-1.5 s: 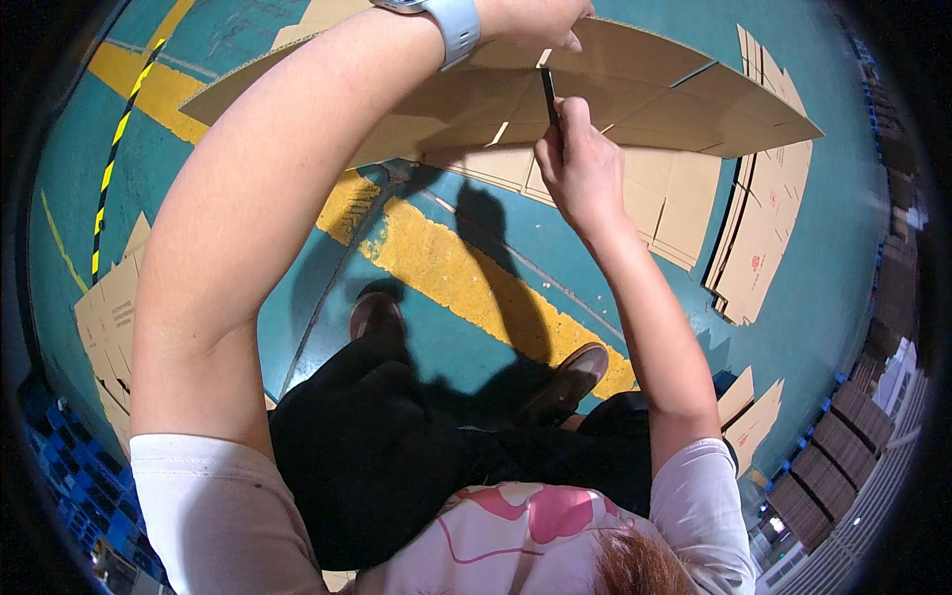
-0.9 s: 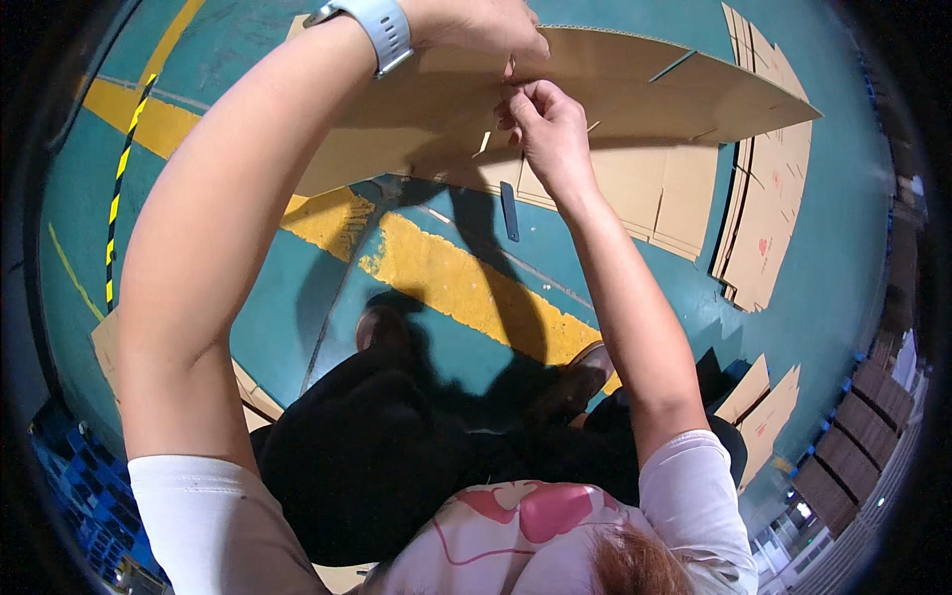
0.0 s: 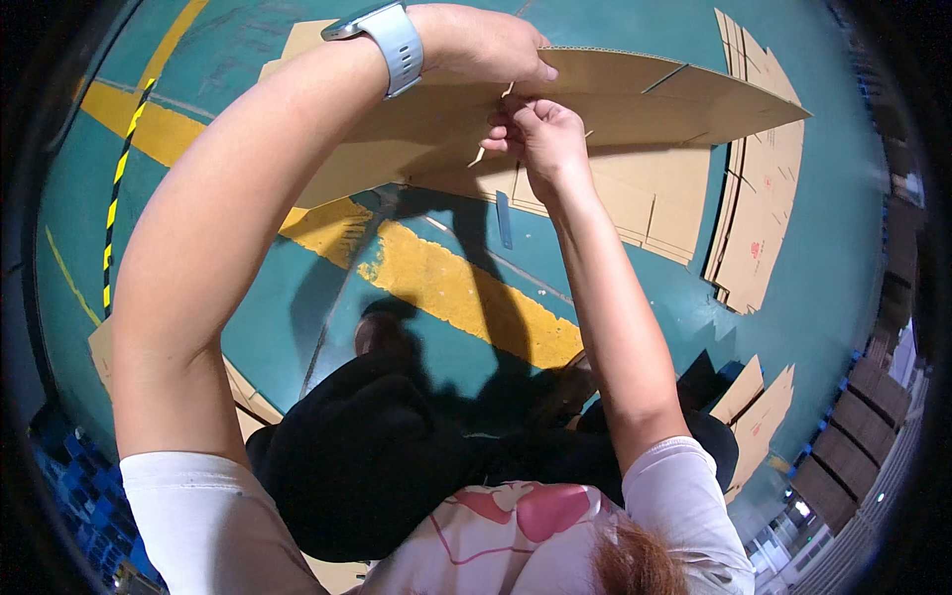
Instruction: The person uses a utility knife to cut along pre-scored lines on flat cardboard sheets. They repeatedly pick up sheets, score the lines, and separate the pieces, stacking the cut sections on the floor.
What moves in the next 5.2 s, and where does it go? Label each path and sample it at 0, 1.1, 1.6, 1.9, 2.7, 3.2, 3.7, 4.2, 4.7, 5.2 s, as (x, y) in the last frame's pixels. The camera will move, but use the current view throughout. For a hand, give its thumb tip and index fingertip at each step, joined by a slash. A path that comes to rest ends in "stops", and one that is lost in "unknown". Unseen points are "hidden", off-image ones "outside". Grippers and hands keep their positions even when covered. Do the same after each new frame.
slotted brown cardboard sheet: (469, 119) (482, 140) (475, 142) (460, 132) (476, 126) (471, 146) (449, 148) (551, 120) (571, 111) (563, 111)
left hand: (554, 73)/(538, 65) (574, 101)/(557, 87) (568, 100)/(552, 92) (546, 79)/(534, 66) (571, 88)/(536, 86) (605, 109)/(560, 108) (579, 95)/(544, 87) (662, 80)/(633, 73) (633, 69)/(614, 72) (644, 84)/(629, 78)
right hand: (511, 105)/(499, 107) (518, 104)/(513, 111) (507, 105)/(513, 96) (501, 121)/(507, 118) (505, 114)/(495, 119) (520, 114)/(513, 122) (494, 154)/(501, 147) (598, 117)/(600, 110) (596, 100)/(594, 98) (598, 101)/(593, 101)

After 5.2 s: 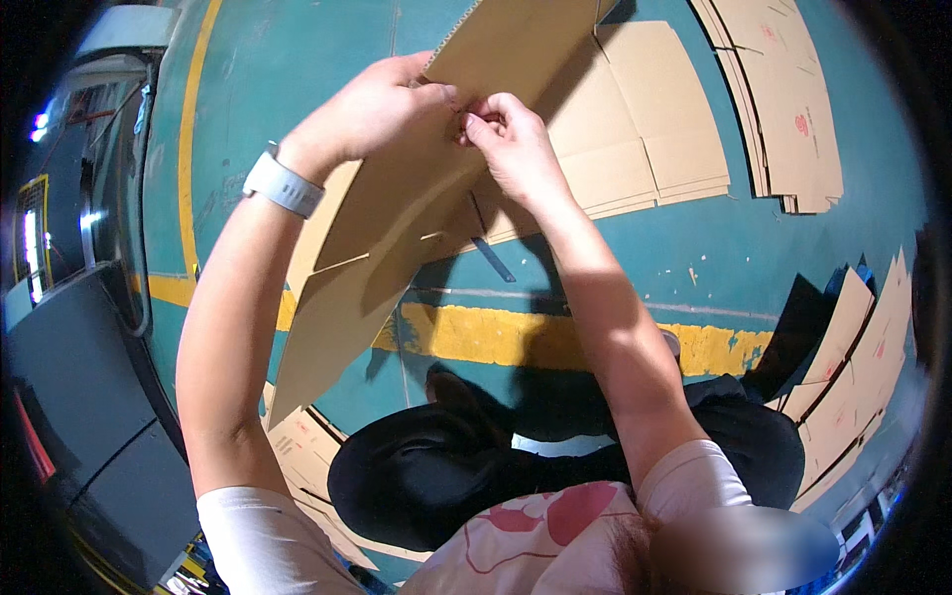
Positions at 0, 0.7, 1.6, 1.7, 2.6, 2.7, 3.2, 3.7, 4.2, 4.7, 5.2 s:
black knife blade: (494, 260) (494, 260) (494, 260) (494, 260) (494, 260) (494, 260) (494, 260) (494, 260) (494, 260) (494, 260) (558, 284)
slotted brown cardboard sheet: (424, 171) (442, 167) (507, 54) (589, 49) (710, 95) (718, 93) (731, 97) (801, 97) (767, 54) stops
left hand: (452, 88)/(457, 81) (466, 77)/(464, 76) outside outside (599, 168)/(576, 170) (615, 165)/(606, 176) (642, 171)/(644, 173) (719, 192)/(716, 202) (474, 258)/(458, 257) (380, 215)/(368, 200) (402, 136)/(378, 98)
right hand: (465, 118)/(467, 118) (469, 111)/(471, 103) (552, 342)/(568, 212) (617, 298)/(658, 196) (754, 252)/(755, 225) (755, 251)/(754, 226) (766, 260)/(770, 235) (823, 207)/(819, 206) (565, 261)/(560, 245) (497, 271)/(504, 251) (570, 289)/(575, 275)

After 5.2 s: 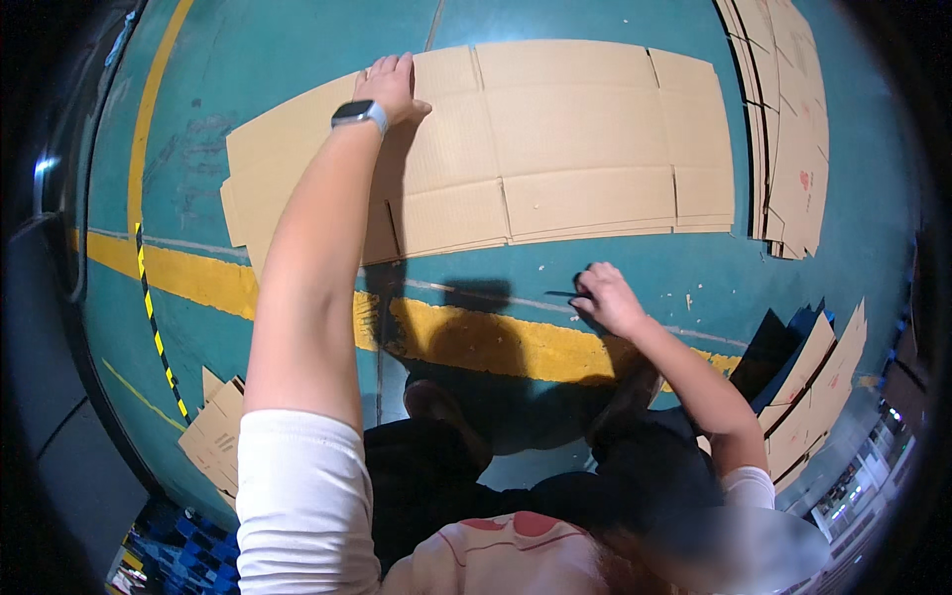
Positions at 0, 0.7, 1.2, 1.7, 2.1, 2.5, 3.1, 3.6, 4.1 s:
black knife blade: (570, 295) (579, 248) hidden hidden hidden hidden hidden hidden (552, 358)
slotted brown cardboard sheet: (491, 141) (504, 157) (525, 141) (425, 172) (414, 175) (411, 171) (415, 159) (410, 211) (432, 261)
stack of flat cardboard sheets: (509, 238) (504, 167) (523, 129) (419, 160) (402, 175) (395, 173) (402, 153) (332, 124) (355, 179)
left hand: (422, 104)/(406, 56) (415, 104)/(382, 70) (416, 82)/(391, 42) (203, 159)/(196, 137) (175, 218)/(156, 190) (165, 225)/(133, 202) (174, 218)/(147, 201) (186, 352)/(165, 359) (219, 374)/(218, 375)
right hand: (575, 300)/(582, 287) (588, 230)/(580, 238) (541, 207)/(549, 214) (576, 115)/(563, 54) (618, 101)/(591, 47) (646, 78)/(619, 35) (625, 45)/(605, 11) (605, 93)/(558, 35) (621, 230)/(574, 216)

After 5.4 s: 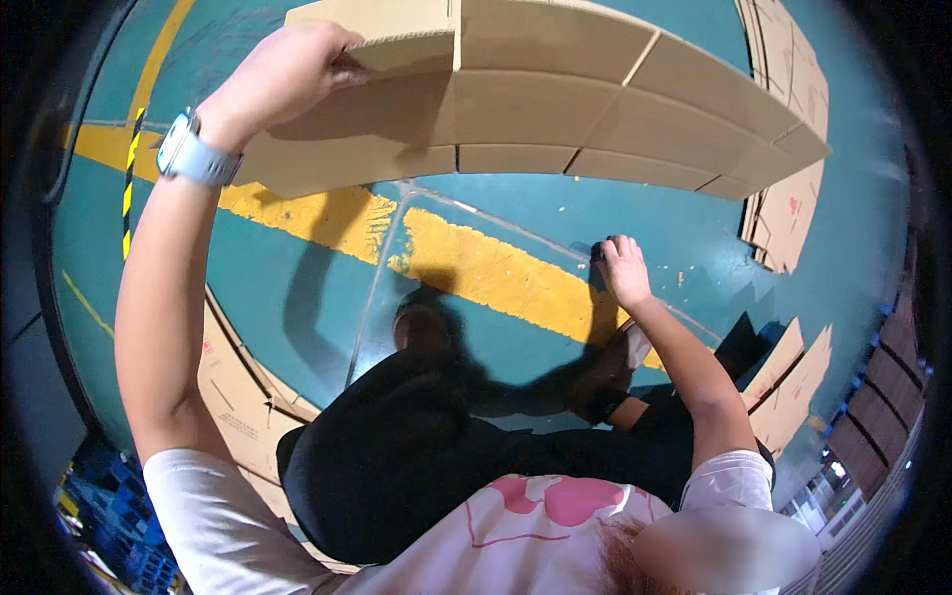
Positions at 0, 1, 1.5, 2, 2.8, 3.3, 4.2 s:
black knife blade: (599, 257) (516, 149) (491, 179) (490, 178) (499, 180) (540, 237) hidden
slotted brown cardboard sheet: (498, 112) (490, 181) (476, 193) (478, 201) (481, 203) stops
left hand: (350, 78)/(350, 58) (441, 126)/(423, 121) (464, 135)/(449, 113) (468, 137)/(457, 121) (471, 136)/(458, 115) (466, 155)/(466, 155) (486, 159)/(475, 153)
right hand: (602, 263)/(603, 247) (522, 188)/(539, 178) (498, 209)/(506, 191) (495, 211)/(499, 194) (513, 211)/(508, 197) (545, 235)/(552, 222) (494, 175)/(492, 185)

